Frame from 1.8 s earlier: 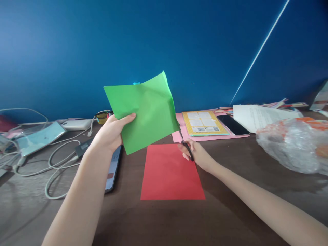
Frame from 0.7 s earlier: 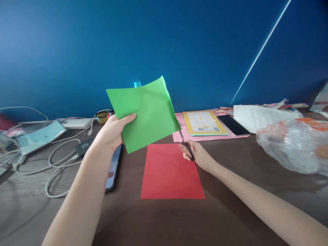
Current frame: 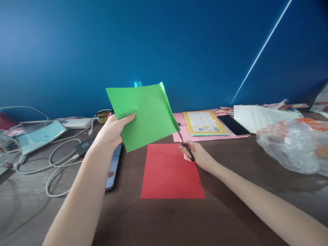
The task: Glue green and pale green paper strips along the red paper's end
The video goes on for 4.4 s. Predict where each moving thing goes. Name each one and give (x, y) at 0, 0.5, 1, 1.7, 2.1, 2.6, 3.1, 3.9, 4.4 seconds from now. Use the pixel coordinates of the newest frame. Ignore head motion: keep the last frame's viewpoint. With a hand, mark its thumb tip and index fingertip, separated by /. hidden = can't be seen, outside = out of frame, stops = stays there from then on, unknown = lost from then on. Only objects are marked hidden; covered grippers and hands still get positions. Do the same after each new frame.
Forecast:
green paper sheet: (145, 114) (144, 115) (141, 116) (163, 180) (164, 189) (162, 198) (165, 194) (164, 188) (164, 189)
black-handled scissors: (184, 143) (184, 144) (184, 145) (204, 145) (224, 150) stops
left hand: (137, 116)/(137, 111) (136, 117)/(136, 112) (134, 118)/(133, 112) (156, 172)/(157, 165) (148, 156)/(150, 150) (178, 173)/(179, 158) (173, 163)/(177, 152) (170, 159)/(176, 151) (172, 160)/(178, 153)
right hand: (177, 148)/(186, 151) (177, 151)/(187, 152) (178, 150)/(187, 151) (213, 142)/(205, 141) (189, 154)/(187, 154) (196, 145)/(197, 149) (180, 151)/(180, 150) stops

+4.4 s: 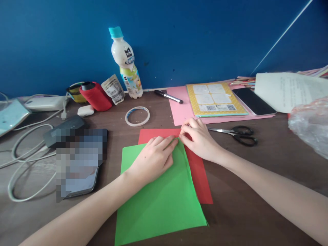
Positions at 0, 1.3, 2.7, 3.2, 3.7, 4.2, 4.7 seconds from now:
green paper sheet: (160, 191) (153, 186) stops
right hand: (181, 135)/(182, 139) (183, 141)/(178, 140) (191, 147)/(177, 140) (190, 146)/(178, 140) (192, 146)/(177, 140) (192, 147)/(178, 142) (193, 148)/(178, 145)

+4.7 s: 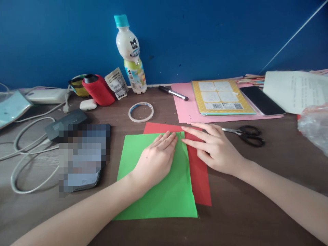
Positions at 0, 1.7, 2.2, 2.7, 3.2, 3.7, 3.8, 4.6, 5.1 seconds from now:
right hand: (199, 146)/(183, 142) (200, 148)/(184, 145) (199, 148)/(184, 147) (200, 148)/(182, 142) (198, 149)/(182, 146) stops

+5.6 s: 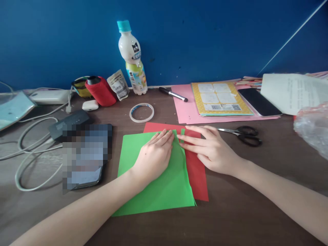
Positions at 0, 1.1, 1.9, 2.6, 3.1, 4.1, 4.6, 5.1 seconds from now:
green paper sheet: (156, 179) (156, 179) (154, 175) (154, 176) (155, 176) (154, 176) (154, 172) (153, 171)
narrow green paper strip: (182, 147) (184, 148) (181, 156) (183, 156) (183, 157) (185, 159) (184, 156) (186, 155)
right hand: (195, 147)/(179, 144) (197, 149)/(182, 151) (196, 150)/(176, 147) (199, 151)/(179, 152) (199, 154)/(180, 155) (201, 156)/(183, 159) (200, 159)/(182, 163) (201, 160)/(180, 161)

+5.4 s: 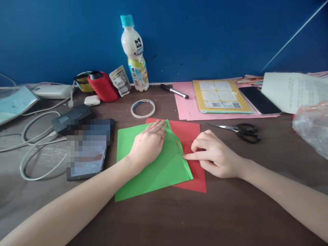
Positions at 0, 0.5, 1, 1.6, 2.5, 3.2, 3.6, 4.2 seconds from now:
narrow green paper strip: (181, 148) (181, 147) (185, 147) (192, 149) (180, 148) (182, 148) (184, 149) (183, 145)
left hand: (163, 134)/(167, 125) (163, 134)/(166, 124) (164, 134)/(167, 124) (163, 134)/(167, 125) (163, 134)/(167, 125) (164, 134)/(167, 125) (163, 134)/(167, 125) (165, 135)/(161, 117)
right hand: (199, 155)/(184, 160) (197, 156)/(182, 158) (200, 157)/(182, 157) (200, 161)/(187, 167) (200, 162)/(183, 166) (198, 174)/(182, 167) (200, 174)/(185, 167) (178, 148)/(172, 132)

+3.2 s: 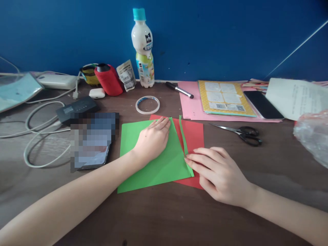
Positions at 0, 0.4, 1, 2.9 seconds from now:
green paper sheet: (154, 159) (154, 160) (153, 157) (183, 95)
narrow green paper strip: (186, 146) (188, 146) (187, 143) (168, 142)
red paper sheet: (193, 141) (193, 141) (193, 141) (185, 168)
left hand: (168, 131)/(171, 122) (167, 131)/(171, 122) (169, 132)/(166, 114) (167, 89)/(164, 75)
right hand: (200, 171)/(185, 163) (203, 171)/(188, 164) (182, 145)/(176, 130) (190, 139)/(178, 138)

